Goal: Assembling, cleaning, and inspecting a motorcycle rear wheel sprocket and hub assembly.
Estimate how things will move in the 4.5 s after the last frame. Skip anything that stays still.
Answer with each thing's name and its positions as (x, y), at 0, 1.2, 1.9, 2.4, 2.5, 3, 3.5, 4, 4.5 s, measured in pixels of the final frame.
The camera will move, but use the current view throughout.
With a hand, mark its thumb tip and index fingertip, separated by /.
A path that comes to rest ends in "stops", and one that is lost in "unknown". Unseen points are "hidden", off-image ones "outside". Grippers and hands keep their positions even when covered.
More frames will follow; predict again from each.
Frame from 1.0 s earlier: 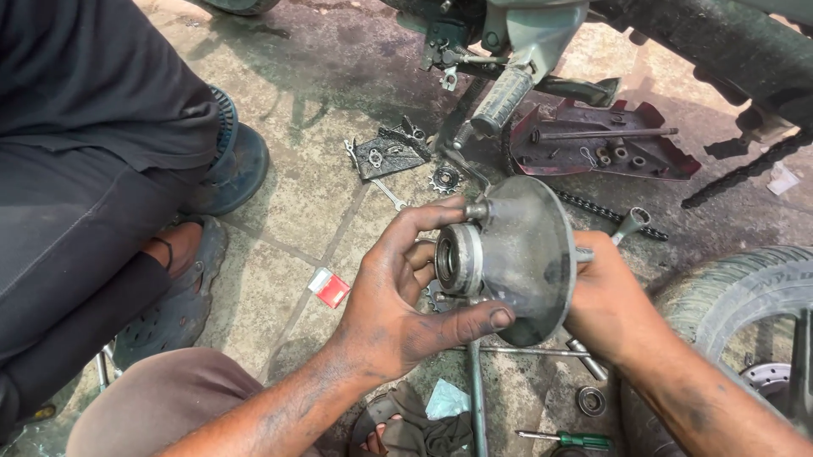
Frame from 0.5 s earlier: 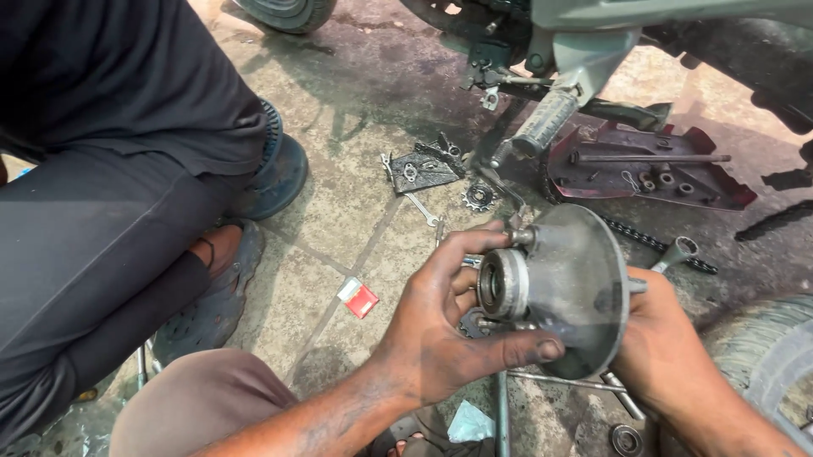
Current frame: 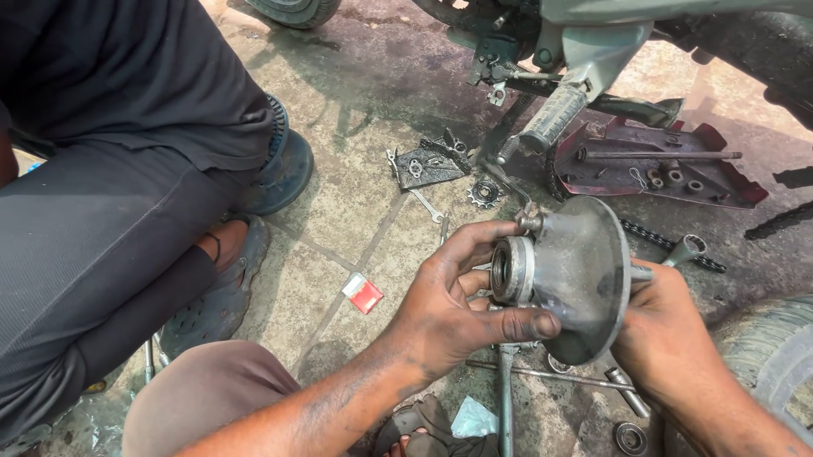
grey metal sprocket hub: (565, 277) (556, 268) (551, 266) (554, 288) (565, 295) (569, 322) (525, 349) (441, 310) (473, 335)
left hand: (551, 324)/(515, 230) (545, 300)/(511, 223) (547, 293)/(520, 226) (572, 346)/(529, 247) (577, 363)/(549, 259) (572, 412)/(590, 295) (524, 396)/(511, 303) (453, 338)/(427, 291) (472, 373)/(460, 309)
right hand: (565, 305)/(553, 286) (562, 291)/(550, 272) (563, 296)/(546, 292) (645, 277)/(591, 278) (632, 288)/(577, 290) (639, 320)/(576, 310) (556, 309)/(524, 322) (526, 350)/(521, 359) (514, 392)/(532, 358)

